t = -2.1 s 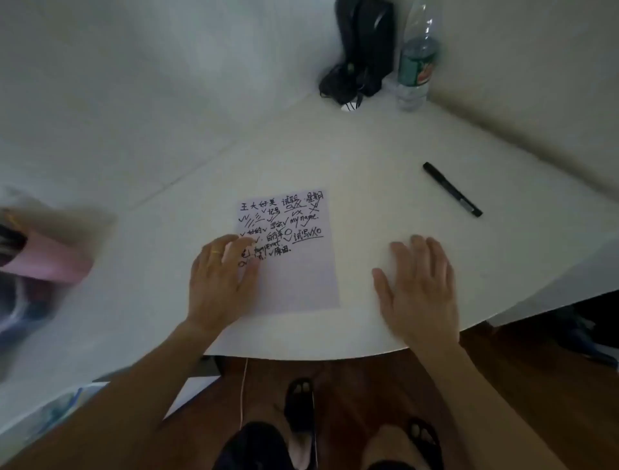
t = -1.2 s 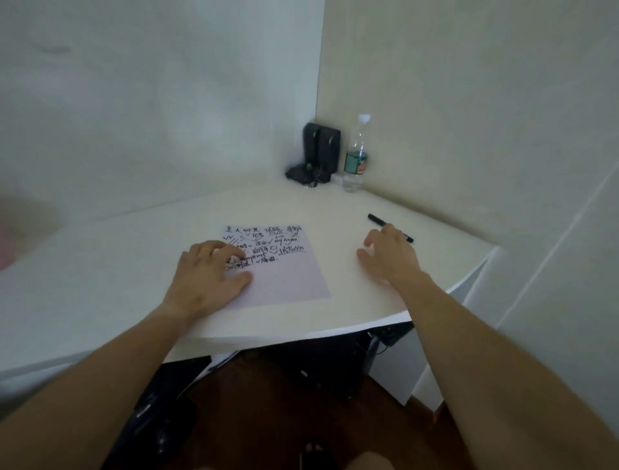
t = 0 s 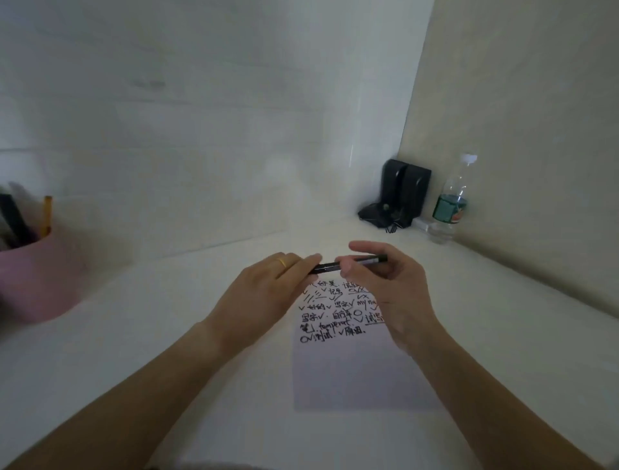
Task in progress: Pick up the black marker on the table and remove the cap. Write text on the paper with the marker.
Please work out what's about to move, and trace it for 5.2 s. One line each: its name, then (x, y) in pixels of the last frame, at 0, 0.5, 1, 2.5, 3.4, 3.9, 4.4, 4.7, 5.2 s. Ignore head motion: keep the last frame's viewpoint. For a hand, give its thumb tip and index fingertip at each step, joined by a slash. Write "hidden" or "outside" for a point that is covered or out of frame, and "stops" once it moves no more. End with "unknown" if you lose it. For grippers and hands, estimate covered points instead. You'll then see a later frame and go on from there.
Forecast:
black marker: (346, 264) (352, 267) (387, 265) (363, 323) (363, 326) (376, 320) (373, 323) (377, 321) (379, 323)
black marker cap: (313, 270) (310, 281) (319, 282) (312, 293) stops
left hand: (314, 274)/(313, 253) (323, 274)/(327, 287) (312, 267)/(302, 300) (325, 378)/(321, 303) stops
right hand: (345, 266)/(349, 250) (345, 261)/(331, 275) (382, 252)/(372, 264) (337, 335)/(336, 330) (339, 336)/(337, 334) (351, 329)/(349, 328) (350, 330)/(346, 330) (351, 331)/(348, 331) (352, 333)/(349, 335)

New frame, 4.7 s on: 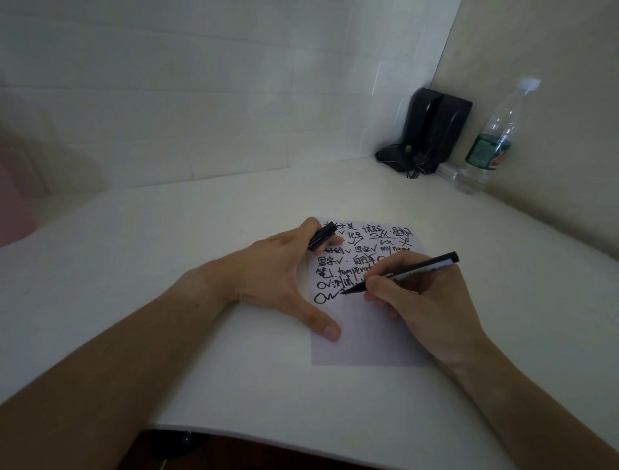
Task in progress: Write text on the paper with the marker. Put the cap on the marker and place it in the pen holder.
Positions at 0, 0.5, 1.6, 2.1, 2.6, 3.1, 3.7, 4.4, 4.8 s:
black marker: (402, 273) (405, 275) (410, 274) (411, 270) (413, 271) (447, 253) (425, 236) (424, 238) (416, 242)
black marker cap: (322, 235) (322, 235) (322, 235) (323, 235) (323, 235) (319, 246) (322, 222) (332, 238) (334, 241)
left hand: (338, 335)/(335, 246) (337, 336)/(334, 247) (337, 334)/(337, 244) (338, 337)/(336, 245) (339, 337)/(331, 248) (336, 331)/(331, 240) (317, 226)/(323, 240) (327, 249)/(337, 236) (335, 254)/(342, 238)
right hand: (370, 283)/(367, 282) (371, 285)/(368, 286) (377, 282)/(375, 282) (379, 277)/(375, 276) (379, 275)/(377, 275) (408, 247)/(407, 245) (409, 243)/(411, 230) (419, 239)/(410, 231) (413, 243)/(395, 235)

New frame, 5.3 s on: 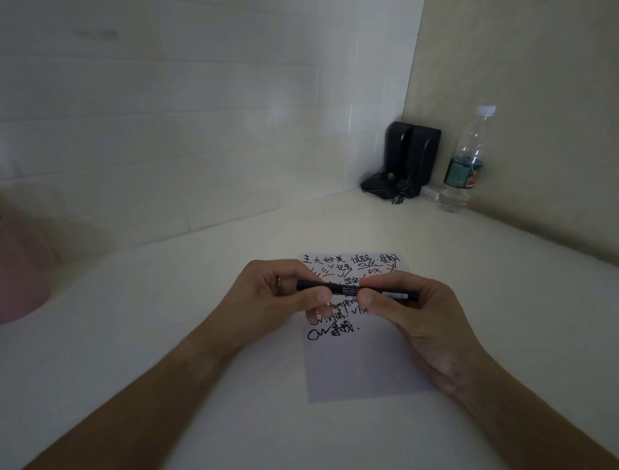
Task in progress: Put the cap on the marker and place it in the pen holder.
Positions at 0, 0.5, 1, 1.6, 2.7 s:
black marker: (371, 292) (352, 303) (251, 338) outside outside
black marker cap: (313, 287) (311, 283) (257, 265) outside outside
left hand: (324, 293)/(326, 291) (329, 287)/(321, 303) (238, 265)/(262, 299) (25, 337)/(39, 336) (91, 359)/(81, 361)
right hand: (365, 300)/(363, 284) (348, 310)/(350, 295) (258, 314)/(272, 243) outside (257, 338)/(260, 312)

